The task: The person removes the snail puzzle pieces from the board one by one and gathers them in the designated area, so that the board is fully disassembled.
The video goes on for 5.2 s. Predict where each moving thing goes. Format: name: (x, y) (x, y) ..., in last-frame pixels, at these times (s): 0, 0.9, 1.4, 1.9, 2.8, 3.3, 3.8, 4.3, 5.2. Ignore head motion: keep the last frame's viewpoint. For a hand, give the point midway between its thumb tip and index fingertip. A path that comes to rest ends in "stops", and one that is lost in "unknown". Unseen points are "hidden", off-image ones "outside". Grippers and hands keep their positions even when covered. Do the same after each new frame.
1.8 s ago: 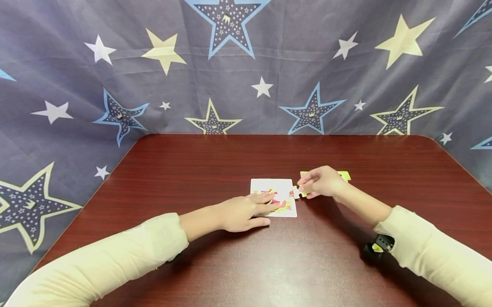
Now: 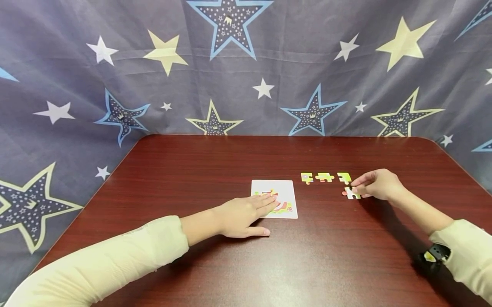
right hand: (345, 188) (345, 188) (344, 182) (319, 179) (276, 196) (277, 198) (276, 198) (276, 198) (276, 188)

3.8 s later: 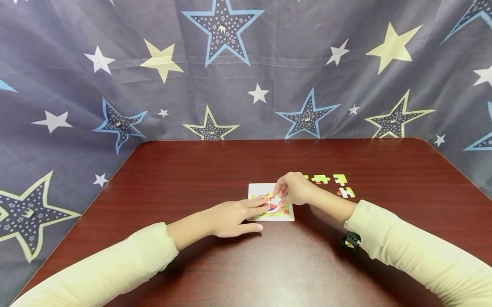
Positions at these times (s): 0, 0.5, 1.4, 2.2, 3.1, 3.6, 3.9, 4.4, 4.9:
orange, pink and purple puzzle piece with four tabs: (272, 200) (270, 200) (275, 194) (317, 194) (325, 193) stops
right hand: (273, 200) (272, 201) (272, 190) (312, 189) (322, 188) (311, 186) (289, 189) (266, 201) (266, 204)

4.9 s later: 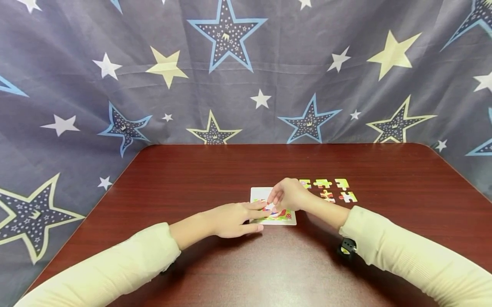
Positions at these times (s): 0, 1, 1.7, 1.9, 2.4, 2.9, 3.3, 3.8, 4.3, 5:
green and red puzzle piece: (261, 202) (262, 205) (264, 203) (264, 203) (265, 200) (285, 196) (305, 193) (309, 199) stops
left hand: (263, 219) (256, 228) (256, 228) (256, 229) (256, 229) (255, 228) (255, 225) stops
right hand: (268, 207) (267, 207) (259, 201) (257, 201) (259, 197) (278, 192) (298, 189) (303, 194) (304, 193) (301, 188)

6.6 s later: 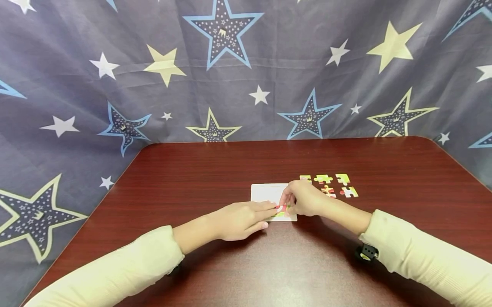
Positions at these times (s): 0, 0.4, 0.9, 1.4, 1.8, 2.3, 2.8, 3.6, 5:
pink and green corner puzzle piece: (286, 210) (286, 210) (286, 210) (287, 209) (286, 210) (287, 208) (288, 208) (288, 206) (356, 206)
right hand: (281, 210) (281, 209) (281, 208) (281, 208) (280, 210) (279, 210) (278, 210) (282, 203) (345, 202)

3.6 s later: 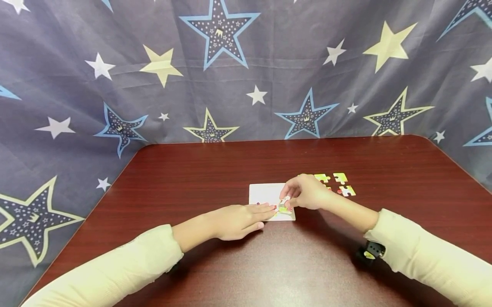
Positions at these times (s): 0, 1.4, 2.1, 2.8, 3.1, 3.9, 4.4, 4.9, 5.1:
pink and green corner puzzle piece: (286, 206) (351, 205) stops
right hand: (280, 203) (342, 201) (343, 201) (346, 203) (334, 197) (275, 208) (272, 212) stops

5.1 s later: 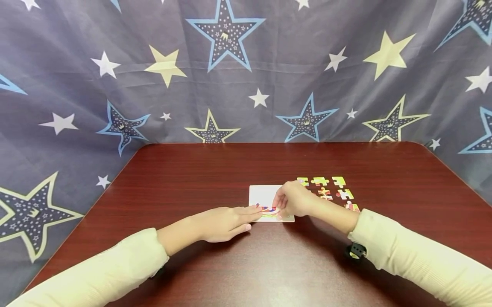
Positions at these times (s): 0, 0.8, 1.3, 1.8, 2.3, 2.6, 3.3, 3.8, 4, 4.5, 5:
rainbow-striped puzzle piece with a green edge: (271, 211) (270, 211) (269, 210) (280, 208) (292, 206) (303, 205) (330, 208) stops
right hand: (272, 212) (268, 212) (267, 208) (275, 203) (286, 202) (297, 202) (325, 207) (324, 207) (323, 207) (316, 201) (287, 203)

